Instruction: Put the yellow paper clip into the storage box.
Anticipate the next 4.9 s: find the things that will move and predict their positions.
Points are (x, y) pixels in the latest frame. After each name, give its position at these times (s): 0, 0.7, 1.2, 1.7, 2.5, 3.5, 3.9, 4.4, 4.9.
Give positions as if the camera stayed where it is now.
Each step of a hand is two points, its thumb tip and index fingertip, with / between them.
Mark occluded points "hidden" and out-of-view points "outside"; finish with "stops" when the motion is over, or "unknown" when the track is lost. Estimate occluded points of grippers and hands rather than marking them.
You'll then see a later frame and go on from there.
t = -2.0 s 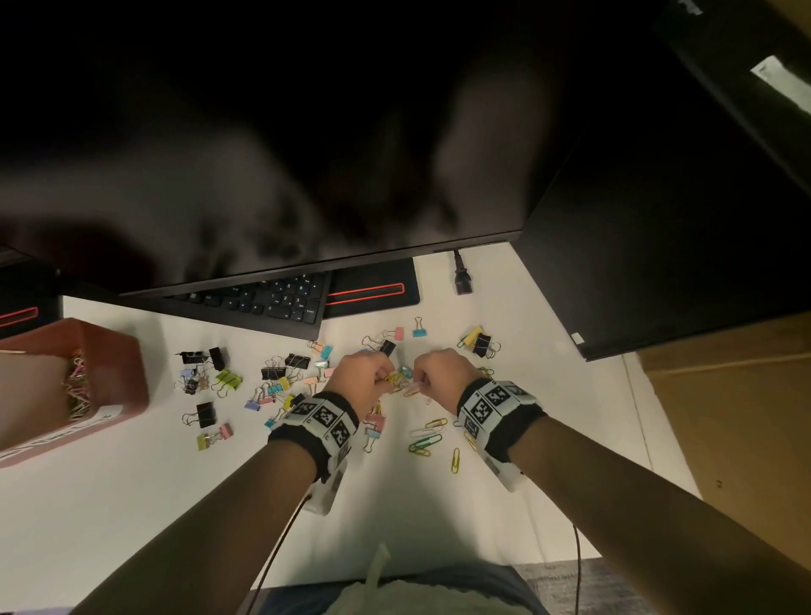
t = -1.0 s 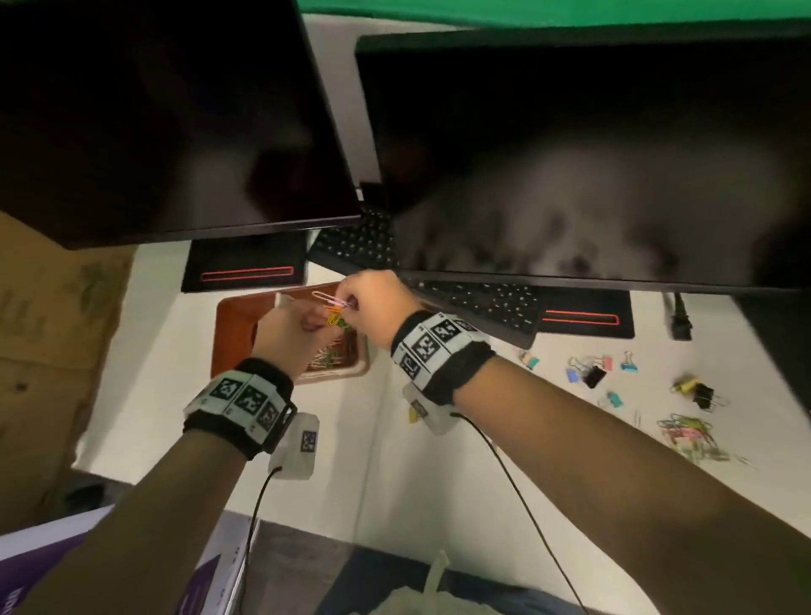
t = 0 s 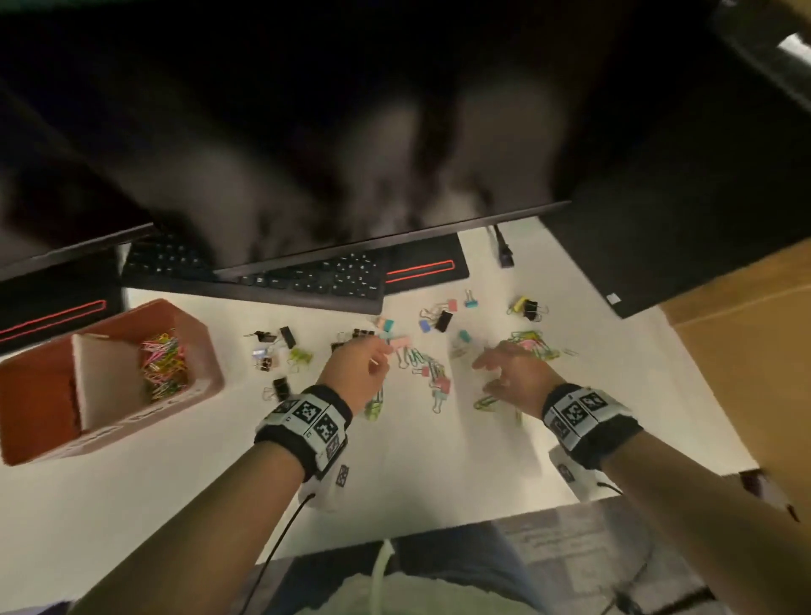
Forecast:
green paper clips: hidden (470, 376) (460, 365) (460, 367) (475, 352) (452, 353) (456, 356) (486, 368) (476, 368)
left hand: (380, 360)/(391, 350) (446, 358)/(413, 344) (425, 358)/(426, 343) (434, 373)/(434, 367) (425, 373)/(427, 365) (436, 368)/(441, 364) (441, 365)/(439, 368) (433, 350)/(437, 340) (433, 353)/(433, 354)
right hand: (486, 389)/(474, 368) (481, 369)/(473, 358) (462, 363)/(450, 343) (467, 363)/(456, 360) (484, 349)/(459, 334) (460, 348)/(453, 345) (463, 352)/(457, 351) (493, 370)/(483, 361) (489, 360)/(482, 360)

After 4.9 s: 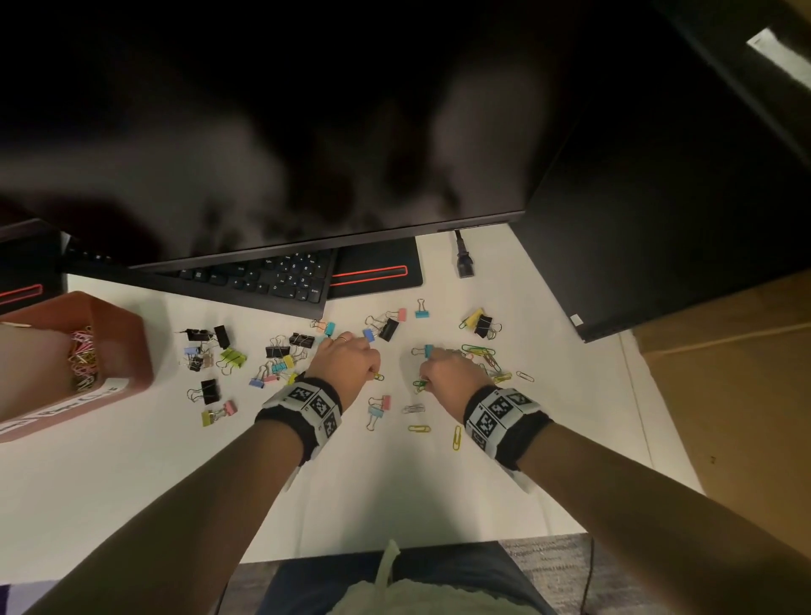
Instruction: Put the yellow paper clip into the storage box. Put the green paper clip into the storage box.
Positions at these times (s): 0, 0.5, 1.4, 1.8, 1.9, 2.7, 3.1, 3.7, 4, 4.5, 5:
green paper clips: (419, 384) (416, 404) (403, 404) (344, 365) (253, 348) hidden hidden hidden hidden hidden hidden
yellow paper clip: (378, 377) (378, 378) (339, 382) (253, 366) (169, 352) hidden hidden hidden hidden hidden hidden
black binder clip: (388, 330) (388, 330) (388, 330) (388, 330) (388, 330) (388, 330) (388, 327) (360, 322) stops
left hand: (373, 365)/(375, 366) (371, 369)/(373, 365) (332, 379)/(332, 379) (246, 368)/(250, 362) (171, 356)/(173, 348) (164, 322)/(182, 308) (385, 338)/(370, 311) (369, 326)/(364, 313) (382, 322)/(377, 312) (396, 317)/(396, 317) (455, 374)/(472, 344)
right hand: (433, 377)/(428, 376) (421, 401)/(421, 394) (412, 401)/(410, 392) (351, 368)/(351, 366) (259, 348)/(260, 344) (221, 335)/(215, 318) (447, 363)/(458, 339) (463, 376)/(453, 347) (468, 357)/(472, 324) (485, 336)/(456, 322) (488, 409)/(482, 355)

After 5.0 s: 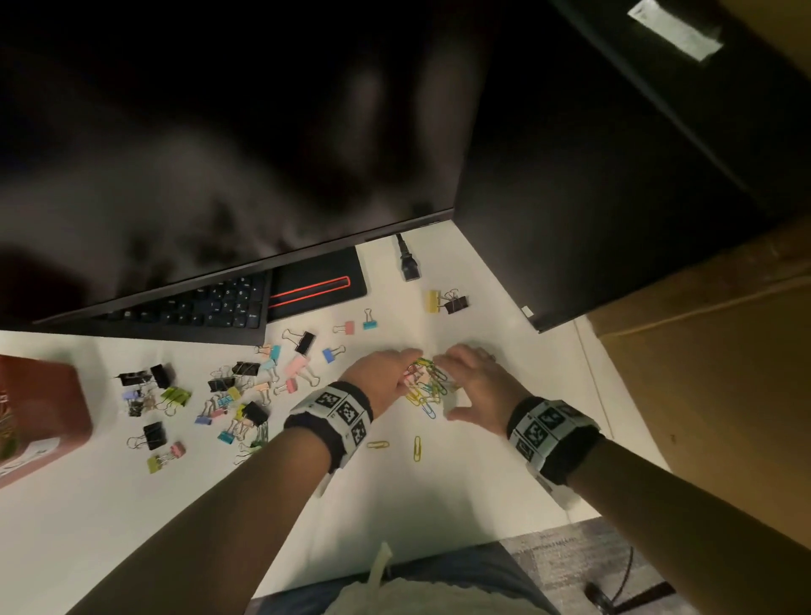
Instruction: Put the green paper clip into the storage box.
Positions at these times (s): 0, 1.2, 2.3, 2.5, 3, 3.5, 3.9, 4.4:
bunch of colored paper clips: (421, 380) (395, 372) outside outside hidden hidden hidden hidden
green paper clip: hidden (424, 374) outside outside hidden hidden hidden hidden
left hand: (407, 385)/(423, 350) (387, 371)/(386, 364) outside outside (104, 418)/(120, 406) (385, 420)/(377, 373) (406, 410)/(395, 370) (394, 393)/(398, 388)
right hand: (445, 415)/(434, 360) (429, 372)/(431, 368) outside outside (177, 405)/(179, 393) (455, 418)/(468, 371) (430, 417)/(421, 379) (419, 391)/(409, 375)

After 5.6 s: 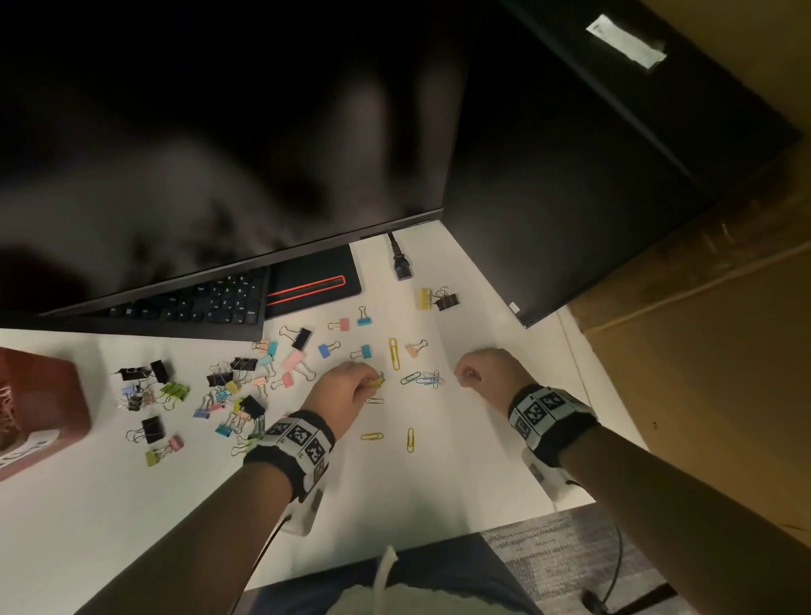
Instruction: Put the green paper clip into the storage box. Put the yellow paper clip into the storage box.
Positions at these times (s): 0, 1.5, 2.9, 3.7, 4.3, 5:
bunch of yellow and green paper clips: (376, 380) (380, 388) (136, 388) hidden hidden hidden
yellow paper clip: (371, 436) (371, 436) (371, 436) (371, 436) (371, 436) (387, 405)
large yellow paper clip: (394, 354) (394, 354) (394, 354) (394, 354) (394, 352) (421, 340)
left hand: (371, 386)/(376, 373) (371, 391)/(372, 387) (138, 400)/(136, 394) outside/(11, 389) (371, 418)/(371, 404) (387, 400)/(386, 387)
right hand: (464, 377)/(458, 375) (442, 384)/(435, 376) (194, 365)/(188, 363) (9, 393)/outside (394, 357)/(402, 341) (420, 346)/(417, 341)

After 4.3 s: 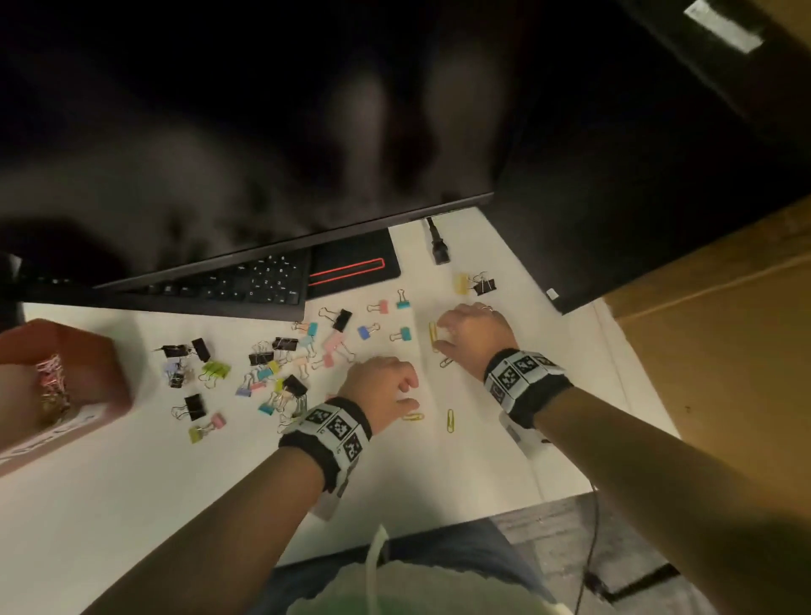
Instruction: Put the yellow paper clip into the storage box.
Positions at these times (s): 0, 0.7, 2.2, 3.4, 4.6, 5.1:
yellow paper clip: (413, 416) (429, 386) hidden hidden hidden hidden
large yellow paper clip: (433, 335) (461, 324) (429, 414) hidden hidden hidden
left hand: (418, 398)/(415, 385) (430, 381)/(428, 369) (294, 442)/(294, 411) (279, 429)/(281, 411) (258, 419)/(261, 419) (106, 423)/(106, 417)
right hand: (436, 340)/(442, 324) (462, 329)/(459, 324) (426, 421)/(424, 414) (364, 389)/(366, 390) (276, 408)/(281, 403) (167, 405)/(177, 402)

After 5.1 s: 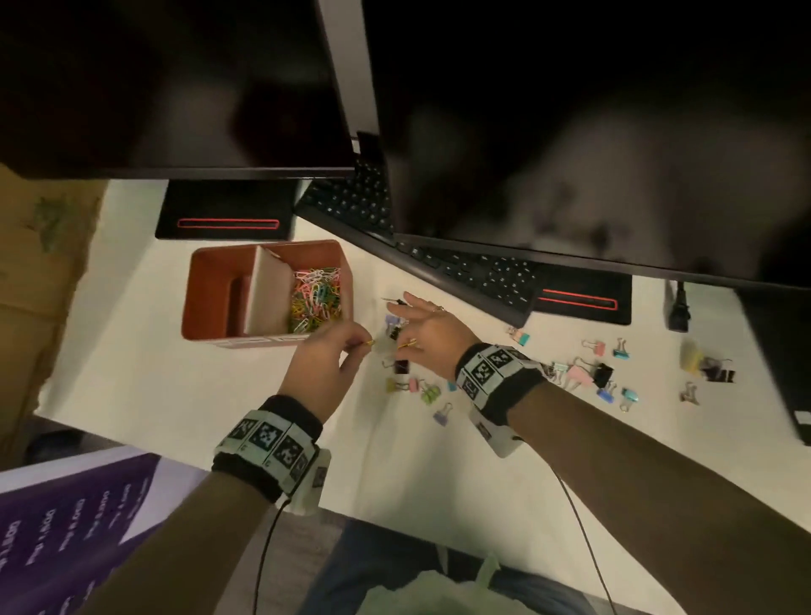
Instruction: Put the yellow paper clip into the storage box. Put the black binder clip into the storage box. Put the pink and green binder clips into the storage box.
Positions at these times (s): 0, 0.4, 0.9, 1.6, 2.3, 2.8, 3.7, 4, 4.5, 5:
black binder clip: (402, 366) (402, 366) (402, 366) (400, 364) (241, 282) (224, 321) stops
black binder clip: hidden hidden hidden (440, 339) (337, 280) (253, 274) (242, 296) stops
pink binder clip: (413, 384) (413, 384) (413, 384) (413, 384) hidden hidden (411, 389) (405, 384) (397, 384) (315, 332)
green binder clip: hidden hidden hidden hidden hidden hidden (445, 367) (453, 357) (449, 370) (381, 314)
left hand: (367, 350)/(370, 345) (300, 304)/(302, 291) (308, 303)/(319, 289) (398, 368)/(407, 353) (248, 292)/(251, 270) (199, 294)/(198, 255) (401, 393)/(412, 390) (398, 389)/(408, 387) (391, 392)/(401, 384) (308, 347)/(319, 330)
right hand: (398, 354)/(399, 353) (380, 334)/(383, 335) (354, 273)/(358, 262) (425, 343)/(424, 330) (309, 292)/(305, 270) (234, 268)/(233, 252) (439, 371)/(430, 356) (445, 364)/(438, 351) (442, 376)/(438, 368) (374, 324)/(371, 315)

